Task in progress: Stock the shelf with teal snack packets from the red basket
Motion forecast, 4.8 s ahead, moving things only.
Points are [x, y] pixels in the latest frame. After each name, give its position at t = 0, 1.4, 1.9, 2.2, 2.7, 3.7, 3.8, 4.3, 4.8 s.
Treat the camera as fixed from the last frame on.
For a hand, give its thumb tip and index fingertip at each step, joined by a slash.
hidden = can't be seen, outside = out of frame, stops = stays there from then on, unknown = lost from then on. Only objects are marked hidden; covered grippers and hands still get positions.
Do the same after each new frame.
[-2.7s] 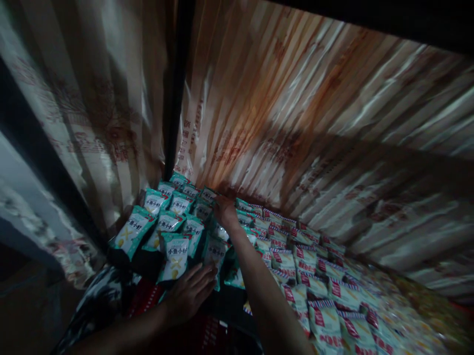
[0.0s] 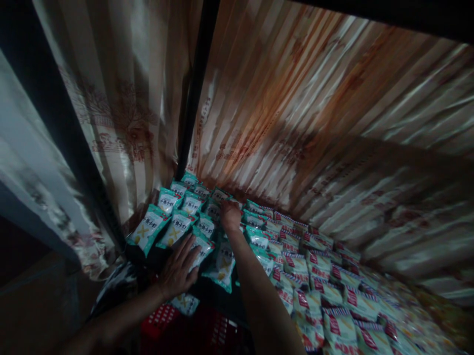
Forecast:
left hand: [194, 265]/[201, 246] [196, 266]/[196, 245] [186, 276]/[188, 254] [182, 285]/[189, 267] [175, 286]/[180, 267] [180, 262]/[178, 239] [180, 263]/[179, 240] [179, 261]/[181, 240] [179, 259]/[179, 239]
right hand: [223, 206]/[221, 204] [205, 255]/[201, 240] [192, 283]/[190, 265] [191, 281]/[190, 264] [186, 281]/[185, 263] [176, 229]/[174, 225] [178, 227]/[177, 219] [192, 203]/[192, 198] [191, 203]/[192, 204]

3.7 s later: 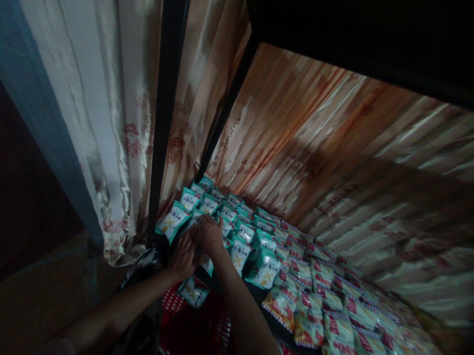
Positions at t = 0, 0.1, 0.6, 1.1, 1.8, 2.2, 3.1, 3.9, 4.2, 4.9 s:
left hand: [201, 253]/[201, 233] [201, 254]/[202, 233] [201, 252]/[204, 234] [200, 250]/[203, 232] [202, 253]/[203, 232] [201, 251]/[203, 232] [201, 251]/[203, 232] [202, 263]/[205, 244] [204, 277]/[211, 259] [202, 277]/[210, 261]
right hand: [200, 224]/[197, 221] [202, 223]/[199, 217] [213, 204]/[212, 200] [211, 204]/[211, 205] [213, 196]/[213, 195] [211, 194]/[212, 193] [213, 196]/[213, 195] [227, 263]/[227, 247] [213, 283]/[213, 265] [211, 282]/[210, 266]

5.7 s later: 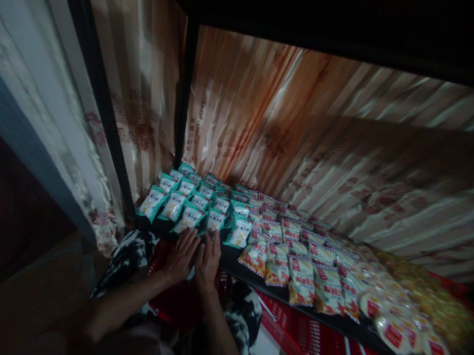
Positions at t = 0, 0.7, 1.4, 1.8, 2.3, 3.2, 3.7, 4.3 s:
left hand: [191, 253]/[201, 239] [204, 257]/[214, 241] [231, 245]/[230, 231] [230, 242]/[229, 230] stops
right hand: [203, 246]/[205, 235] [217, 247]/[219, 236] [244, 241]/[247, 232] [242, 240]/[243, 232] [257, 220]/[258, 214] [248, 209]/[248, 205] [249, 205]/[249, 203] [239, 193]/[237, 191]

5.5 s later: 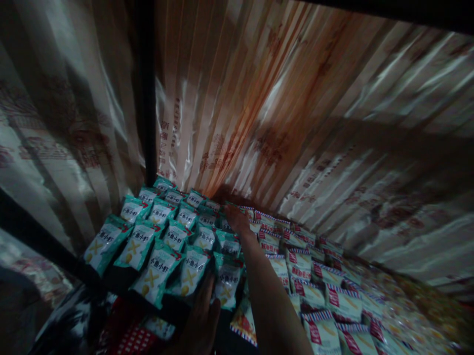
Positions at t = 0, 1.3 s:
left hand: [216, 299]/[213, 277] [210, 320]/[211, 289]
right hand: [227, 209]/[224, 209] [236, 248]/[233, 231]

